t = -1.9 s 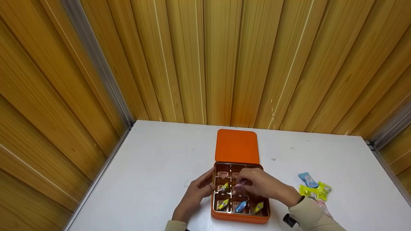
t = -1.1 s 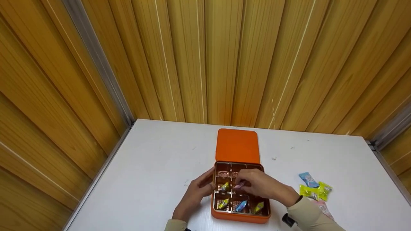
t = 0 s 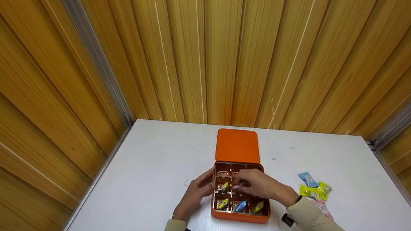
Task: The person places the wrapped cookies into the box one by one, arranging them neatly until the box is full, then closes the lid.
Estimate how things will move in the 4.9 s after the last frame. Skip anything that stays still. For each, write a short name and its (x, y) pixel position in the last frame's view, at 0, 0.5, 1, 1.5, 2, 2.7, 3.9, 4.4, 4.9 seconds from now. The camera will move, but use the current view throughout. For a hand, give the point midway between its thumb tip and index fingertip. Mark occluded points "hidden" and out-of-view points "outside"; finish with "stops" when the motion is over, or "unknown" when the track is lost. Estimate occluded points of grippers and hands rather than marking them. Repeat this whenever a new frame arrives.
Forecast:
right hand: (240, 191) (240, 190) (241, 189) (245, 185) (252, 180) (263, 178) (285, 180) (295, 183) (302, 187)

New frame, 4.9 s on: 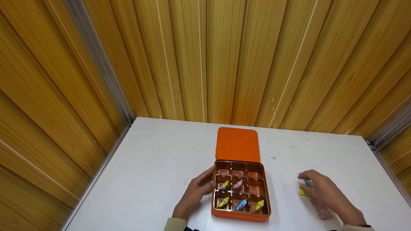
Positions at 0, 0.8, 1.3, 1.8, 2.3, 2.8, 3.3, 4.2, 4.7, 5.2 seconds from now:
yellow wrapped cookie: (306, 191) (309, 190) (308, 190) (306, 190) (305, 188) (302, 186) (298, 184) (288, 178) (281, 176) (275, 178)
right hand: (302, 186) (311, 193) (312, 196) (308, 195) (308, 191) (305, 190) (300, 188) (289, 181) (283, 179) (277, 181)

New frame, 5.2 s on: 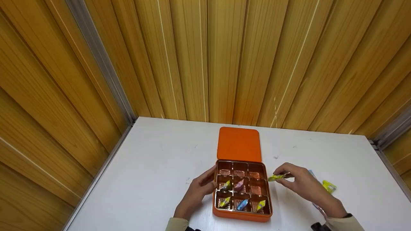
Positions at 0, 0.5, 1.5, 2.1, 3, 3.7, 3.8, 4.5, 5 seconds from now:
yellow wrapped cookie: (277, 178) (269, 180) (262, 184) (260, 186) (258, 186) (258, 188) (257, 188) stops
right hand: (279, 181) (272, 183) (263, 188) (262, 190) (261, 191) (261, 191) (261, 191) (265, 186) (272, 183)

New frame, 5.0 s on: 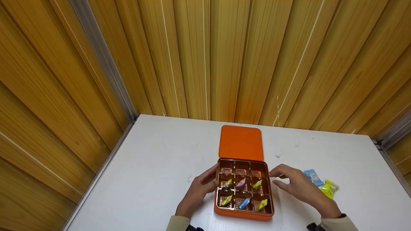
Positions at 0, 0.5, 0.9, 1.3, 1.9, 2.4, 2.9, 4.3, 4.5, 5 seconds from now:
right hand: (275, 182) (282, 179) (289, 177) (296, 175) (304, 172) (310, 175) (315, 180) stops

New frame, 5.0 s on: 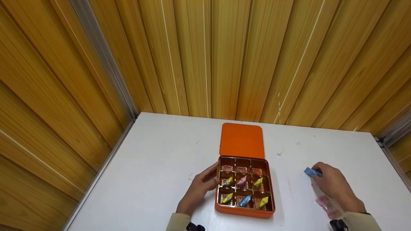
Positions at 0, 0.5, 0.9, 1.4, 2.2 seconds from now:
blue wrapped cookie: (313, 173) (307, 172) (296, 168) (284, 164) (260, 158)
right hand: (315, 176) (308, 176) (298, 172) (286, 167) (261, 162)

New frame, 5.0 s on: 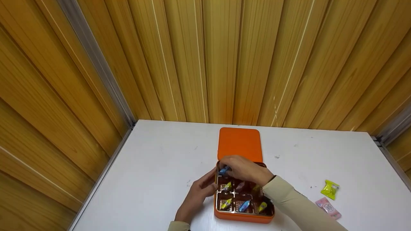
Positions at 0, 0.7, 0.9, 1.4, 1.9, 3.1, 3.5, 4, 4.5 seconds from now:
right hand: (226, 174) (226, 173) (227, 171) (235, 166) (246, 167) (274, 174) (283, 177) (302, 180) (318, 185)

